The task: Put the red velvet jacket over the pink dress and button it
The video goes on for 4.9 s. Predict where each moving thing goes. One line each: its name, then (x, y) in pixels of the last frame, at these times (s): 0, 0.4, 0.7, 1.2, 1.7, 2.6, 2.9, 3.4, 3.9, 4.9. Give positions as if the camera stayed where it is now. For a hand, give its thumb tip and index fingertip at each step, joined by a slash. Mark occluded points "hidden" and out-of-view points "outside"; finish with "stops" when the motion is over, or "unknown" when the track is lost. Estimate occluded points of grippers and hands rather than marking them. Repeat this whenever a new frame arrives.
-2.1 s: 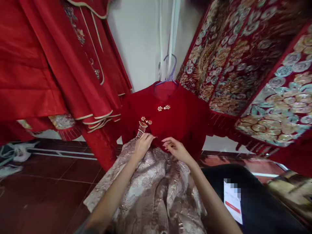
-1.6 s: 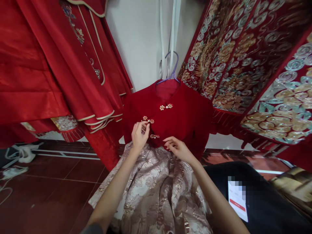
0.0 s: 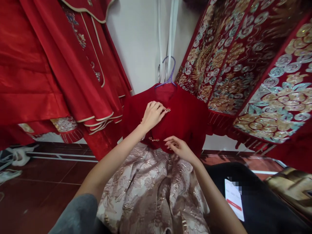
red velvet jacket: (166, 121) (165, 121) (165, 121) (166, 102) (167, 102) (167, 100) (167, 104) (169, 119) (130, 134) (130, 134)
pink brocade dress: (154, 186) (154, 186) (154, 186) (154, 186) (154, 186) (154, 186) (154, 186) (154, 186) (159, 168) (159, 171)
left hand: (166, 112)/(165, 110) (165, 109)/(167, 110) (163, 113)/(162, 111) (140, 106)/(142, 106) (137, 108)/(140, 97) (130, 102)/(131, 98) (131, 101)/(130, 104) (122, 107)/(129, 123) (122, 97)/(123, 95) (138, 100)/(139, 99)
right hand: (167, 143)/(165, 141) (171, 132)/(169, 132) (161, 106)/(160, 100) (187, 110)/(192, 100) (188, 107)/(195, 98) (185, 101)/(191, 103) (191, 97)/(201, 99) (204, 106)/(206, 116) (203, 106)/(202, 98) (199, 104)/(198, 103)

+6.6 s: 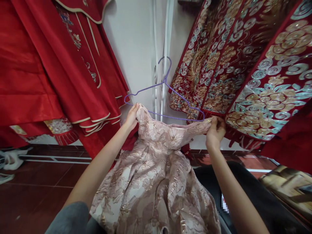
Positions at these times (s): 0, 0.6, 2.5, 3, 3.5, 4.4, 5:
red velvet jacket: (131, 142) (131, 142) (128, 139) (125, 140) (167, 112) (169, 108) (162, 108)
pink brocade dress: (156, 174) (156, 174) (150, 185) stops
left hand: (140, 103)/(141, 105) (145, 108)/(146, 110) (139, 123)/(138, 122) (134, 135)/(133, 131) (132, 103)/(131, 101) (133, 89)/(131, 88) (135, 105)/(133, 100)
right hand: (217, 118)/(213, 119) (196, 98)/(194, 98) unknown

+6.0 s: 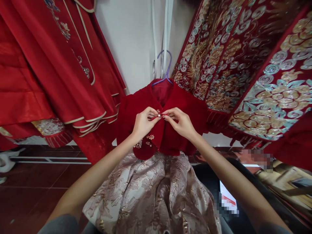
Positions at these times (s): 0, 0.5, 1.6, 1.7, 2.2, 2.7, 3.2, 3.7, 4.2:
left hand: (161, 118)/(158, 116) (161, 119)/(161, 117) (162, 118)/(161, 119) (163, 118)/(161, 119) (164, 121)/(166, 118) (159, 117)/(164, 115) (150, 123)/(150, 121) (146, 131)/(142, 125) (147, 127)/(145, 124)
right hand: (166, 118)/(163, 115) (166, 116)/(162, 114) (164, 116)/(163, 113) (164, 117)/(164, 113) (165, 118)/(169, 107) (176, 135)/(180, 123) (164, 146)/(163, 138) (149, 127)/(146, 126) (149, 126)/(144, 124)

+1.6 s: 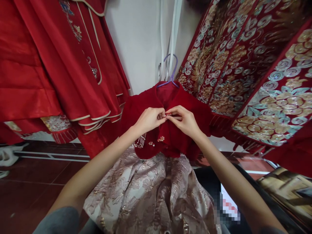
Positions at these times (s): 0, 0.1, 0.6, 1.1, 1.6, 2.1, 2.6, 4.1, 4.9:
left hand: (166, 119)/(165, 120) (167, 119)/(164, 120) (167, 122)/(170, 119) (162, 117)/(168, 116) (154, 123)/(154, 121) (149, 131)/(145, 125) (150, 128)/(148, 125) (157, 150)/(155, 141) (156, 149)/(154, 144)
right hand: (168, 117)/(167, 114) (168, 118)/(168, 114) (168, 119)/(173, 108) (179, 136)/(183, 125) (167, 146)/(167, 138) (152, 128)/(150, 126) (152, 126)/(147, 124) (157, 148)/(156, 145) (161, 145)/(158, 143)

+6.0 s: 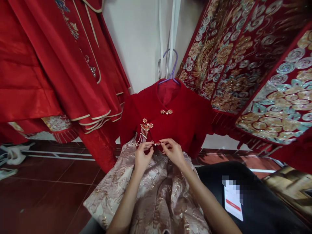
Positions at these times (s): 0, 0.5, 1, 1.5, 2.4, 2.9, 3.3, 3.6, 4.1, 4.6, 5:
red velvet jacket: (166, 121) (166, 120) (167, 120) (167, 121) (169, 120) (168, 122) (167, 109) (169, 102) (168, 100) (179, 115) (191, 154)
pink brocade dress: (153, 190) (153, 190) (153, 190) (153, 190) (153, 190) (153, 190) (153, 190) (153, 190) (153, 190) (159, 171) (160, 171)
left hand: (153, 147)/(154, 143) (155, 145)/(156, 144) (152, 135)/(152, 134) (150, 124)/(149, 124) (170, 113)/(169, 111) (170, 112)/(169, 111) (151, 108)/(149, 104) (147, 99)/(142, 96) (140, 100)/(134, 94) (132, 90)/(135, 99) (135, 93)/(136, 95)
right hand: (162, 143)/(160, 142) (161, 146)/(158, 142) (161, 147)/(161, 145) (166, 148)/(165, 145) (183, 155)/(181, 152) (179, 114)/(176, 103) (172, 107)/(183, 101) (190, 103)/(194, 96) (192, 104)/(200, 100) (195, 104)/(198, 111) (204, 99)/(202, 101)

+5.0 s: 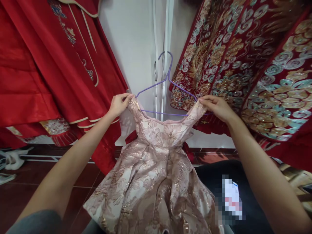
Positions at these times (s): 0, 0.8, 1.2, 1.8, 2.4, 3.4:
left hand: (133, 95)/(134, 97) (141, 101)/(146, 102) (141, 100)/(142, 104) (139, 100)/(140, 103) (138, 100)/(140, 102) (121, 113)/(123, 117)
right hand: (200, 99)/(198, 101) (208, 124)/(207, 124) (216, 119)/(214, 119) (221, 117)/(217, 118) (220, 112)/(216, 113) (199, 91)/(198, 93)

